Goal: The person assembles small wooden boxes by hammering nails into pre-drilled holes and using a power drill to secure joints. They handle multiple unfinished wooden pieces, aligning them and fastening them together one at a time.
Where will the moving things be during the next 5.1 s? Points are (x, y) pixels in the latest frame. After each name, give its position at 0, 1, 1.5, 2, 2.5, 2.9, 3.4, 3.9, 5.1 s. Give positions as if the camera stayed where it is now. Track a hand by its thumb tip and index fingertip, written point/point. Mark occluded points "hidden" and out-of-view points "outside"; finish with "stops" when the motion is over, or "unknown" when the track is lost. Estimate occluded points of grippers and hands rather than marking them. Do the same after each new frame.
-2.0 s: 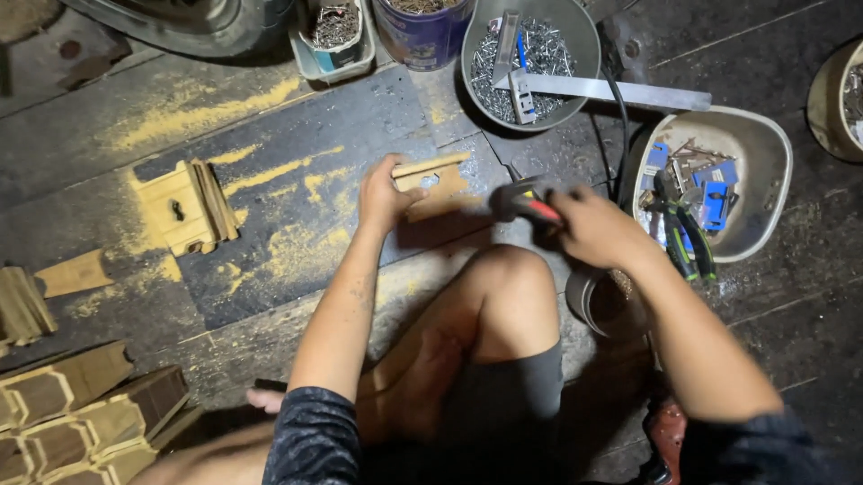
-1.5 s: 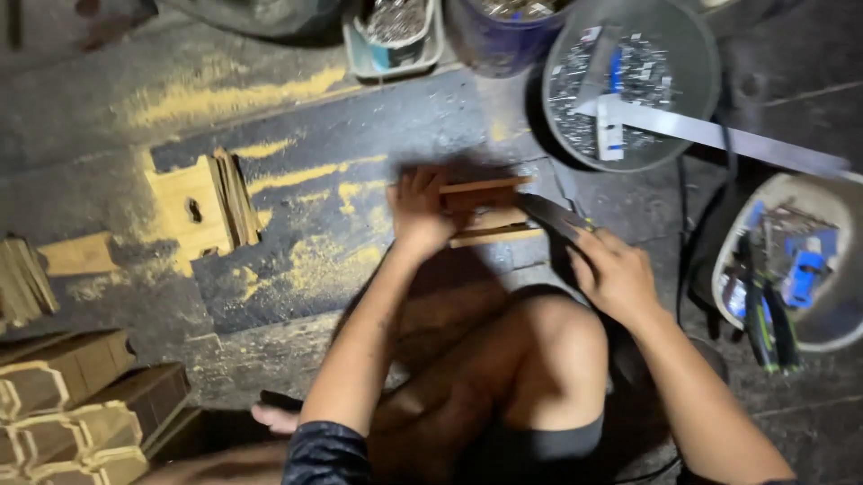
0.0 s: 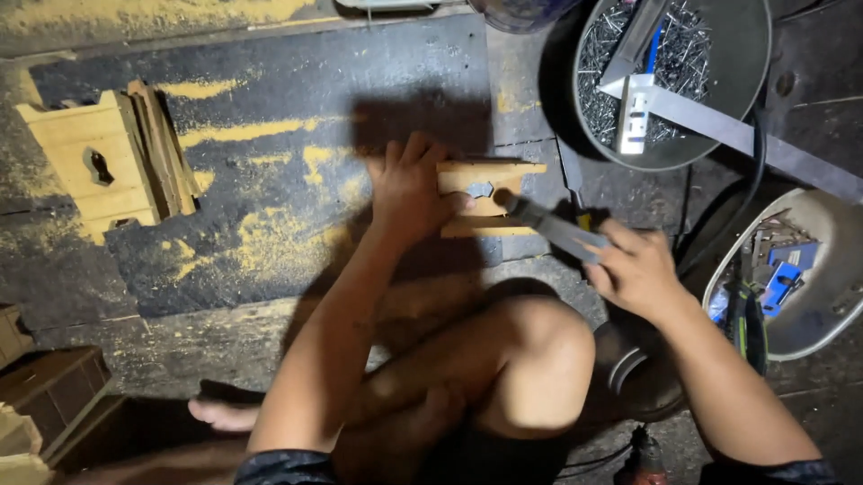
small wooden box with keyhole cutout: (479, 198) (477, 197) (494, 183) outside outside outside outside (230, 438) (197, 437)
claw hammer with red and black handle: (566, 236) (582, 236) (706, 482) outside outside outside outside outside (500, 235)
left hand: (467, 203)/(452, 162) (467, 200)/(445, 158) (494, 214)/(537, 157) outside outside outside outside (399, 442)/(401, 412) (173, 415)/(163, 362)
right hand: (590, 263)/(594, 256) (588, 260)/(587, 243) outside/(703, 461) outside outside outside outside outside (499, 239)/(524, 198)

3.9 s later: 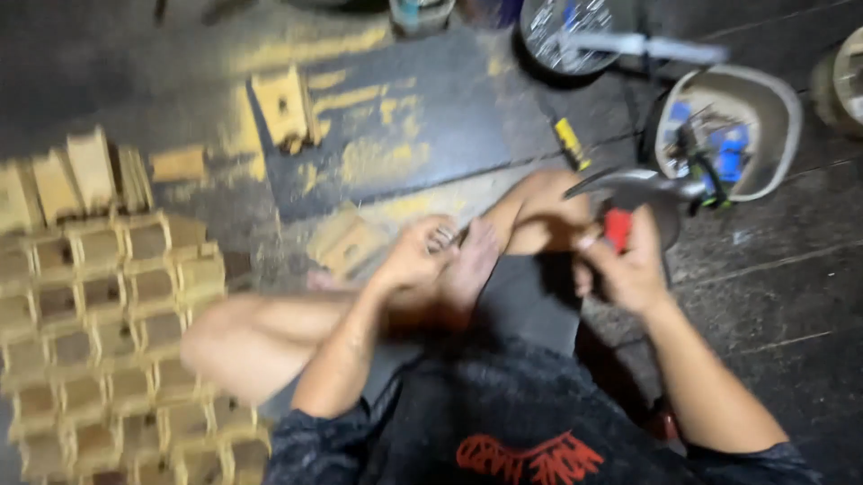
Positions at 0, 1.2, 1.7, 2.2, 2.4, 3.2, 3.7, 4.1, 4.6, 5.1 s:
small wooden box with keyhole cutout: (347, 242) (334, 215) (357, 248) (408, 214) (395, 215) (395, 253) (407, 216) (407, 164) (395, 139) (406, 144)
claw hammer with red and black handle: (618, 225) (506, 133) stops
green and black pliers: (701, 168) (701, 168) (701, 168) (712, 156) (718, 144) (511, 274) (658, 155) (717, 134) (699, 140) (697, 148)
left hand: (456, 250)/(455, 230) (316, 217)/(310, 192) (331, 262)/(348, 240) (393, 220)/(391, 173) (382, 220)/(380, 172) (397, 257)/(361, 188) (406, 212)/(408, 161) (415, 153)/(407, 144) (394, 172)/(367, 125) (394, 178)/(383, 173)
right hand: (584, 241)/(595, 226) (506, 129)/(518, 109) (695, 155)/(735, 140) (707, 159)/(716, 158) (676, 183)/(704, 167) (545, 303)/(544, 293) (628, 184)/(664, 176) (694, 153)/(722, 149) (688, 155)/(723, 149) (614, 126)/(629, 112)

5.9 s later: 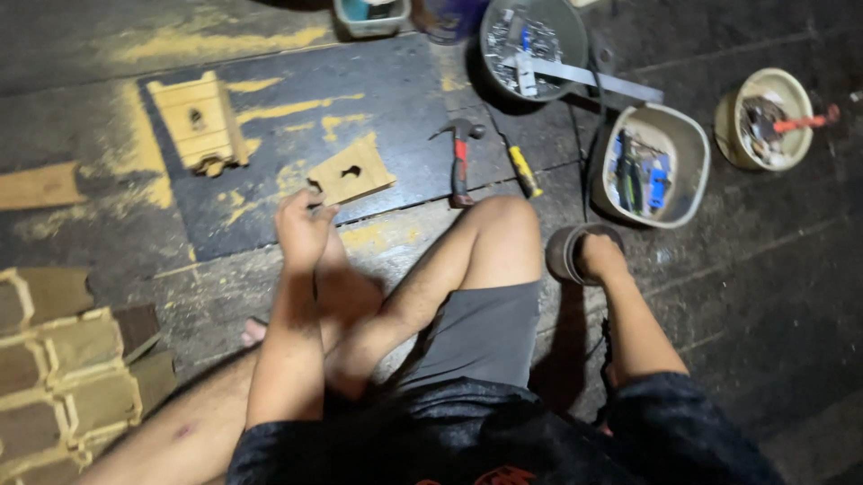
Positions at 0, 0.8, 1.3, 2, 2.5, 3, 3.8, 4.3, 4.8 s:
claw hammer with red and black handle: (460, 158) (460, 158) (460, 158) (460, 158) (460, 158) (460, 158) (455, 154) (388, 204) (356, 209)
left hand: (336, 209)/(322, 199) (341, 206)/(330, 192) (337, 209)/(327, 190) (324, 196)/(316, 185) (329, 195)/(326, 187) (339, 206)/(327, 190) (344, 206)/(338, 206) stops
right hand: (585, 251)/(588, 254) (583, 259)/(587, 256) (600, 246)/(611, 248) (399, 191)/(396, 187) (365, 185)/(370, 182) (381, 186)/(374, 190) (458, 178)/(470, 153) (404, 219)/(416, 177) (409, 216)/(378, 195)

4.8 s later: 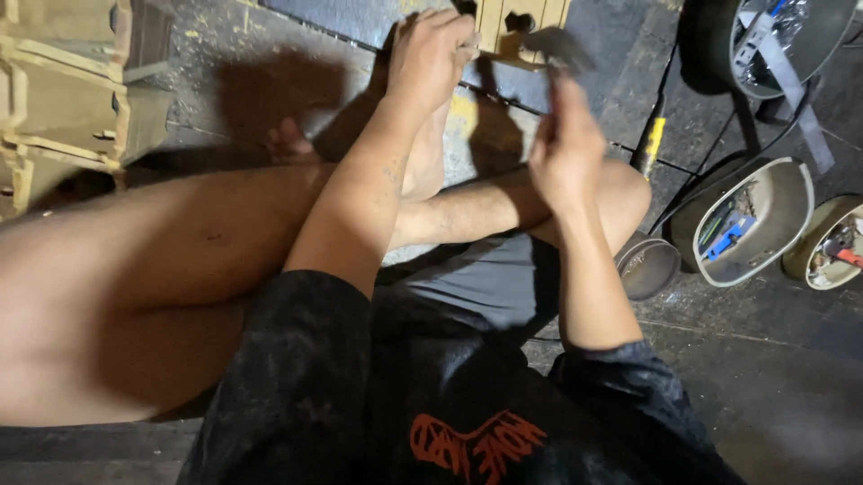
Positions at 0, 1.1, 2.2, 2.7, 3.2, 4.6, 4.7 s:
small wooden box with keyhole cutout: (519, 24) (517, 14) (518, 16) outside outside outside (506, 8)
claw hammer with red and black handle: (557, 78) (568, 80) (579, 89) (668, 94) (595, 134) stops
left hand: (467, 52)/(466, 49) (454, 43)/(446, 50) (477, 43)/(457, 48) outside outside (460, 39)/(462, 33) (465, 50)/(465, 34)
right hand: (559, 122)/(555, 73) (552, 131)/(559, 81) (547, 134)/(556, 91) (624, 89)/(652, 65) (657, 273)/(665, 265) (664, 189)/(669, 186) (663, 175)/(665, 172)

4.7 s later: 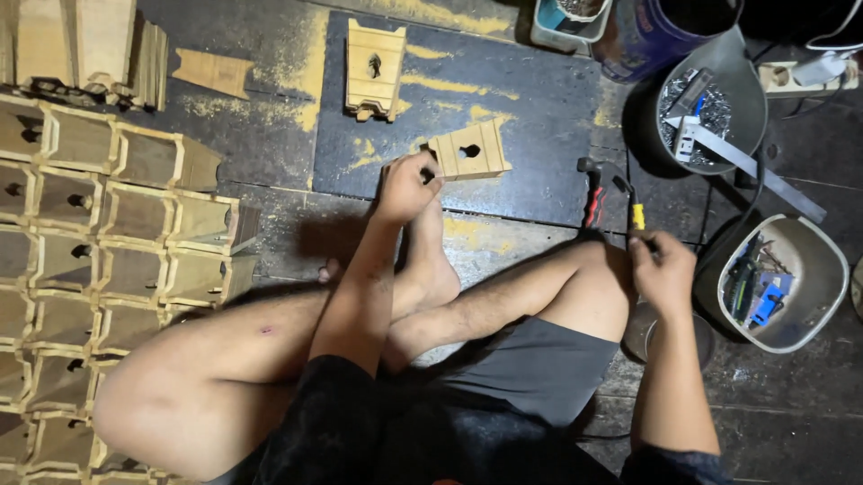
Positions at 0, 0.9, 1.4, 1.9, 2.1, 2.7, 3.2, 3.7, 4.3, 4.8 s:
small wooden box with keyhole cutout: (467, 151) (192, 242) (291, 165) (499, 152) (500, 156) (465, 155) (464, 152) (460, 155) (461, 160) (457, 163)
dark red power drill: hidden (583, 261) (631, 335) (610, 294) (598, 272) (544, 170) (507, 166) (504, 166) (495, 166) (508, 159)
left hand: (445, 183)/(442, 173) (211, 272)/(172, 274) (292, 197)/(261, 180) (476, 170)/(474, 133) (482, 187)/(472, 142) (441, 189)/(438, 139) (437, 188)/(439, 142) (434, 186)/(438, 155) (429, 188)/(438, 167) (423, 190)/(438, 169)
right hand: (634, 239)/(636, 236) (587, 241)/(614, 258) (638, 359)/(628, 346) unknown

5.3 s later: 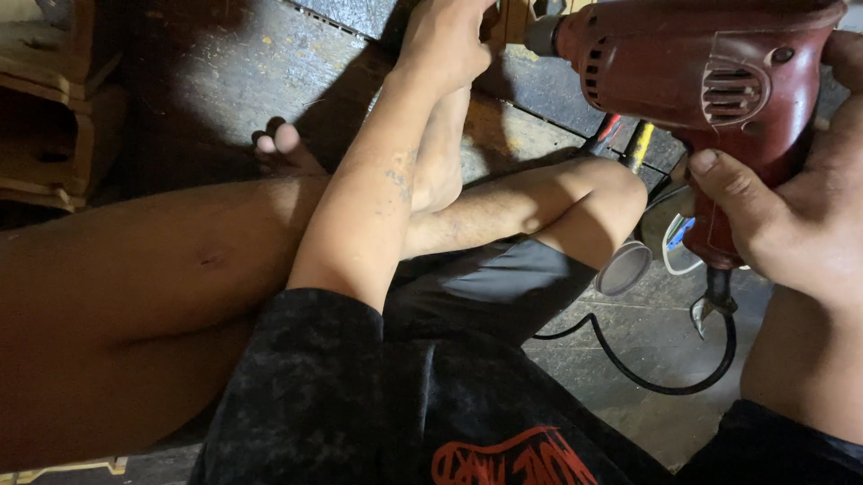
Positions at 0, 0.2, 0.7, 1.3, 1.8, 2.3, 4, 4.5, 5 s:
small wooden box with keyhole cutout: (533, 19) (531, 17) (531, 15) (535, 13) (547, 8) outside (543, 8) (544, 15) (547, 14)
dark red power drill: (708, 74) (706, 76) (702, 74) (677, 76) (861, 227) (677, 364) hidden hidden hidden
left hand: (462, 44)/(486, 23) (461, 43)/(490, 18) (462, 41)/(492, 16) (493, 33)/(503, 7) (490, 56)/outside outside (493, 44)/outside (498, 50)/outside (499, 50)/outside
right hand: (708, 152)/(804, 33) (705, 155)/(801, 33) (700, 151)/(801, 36) (683, 155)/(787, 34) (835, 296)/outside (676, 392)/(672, 374) unknown

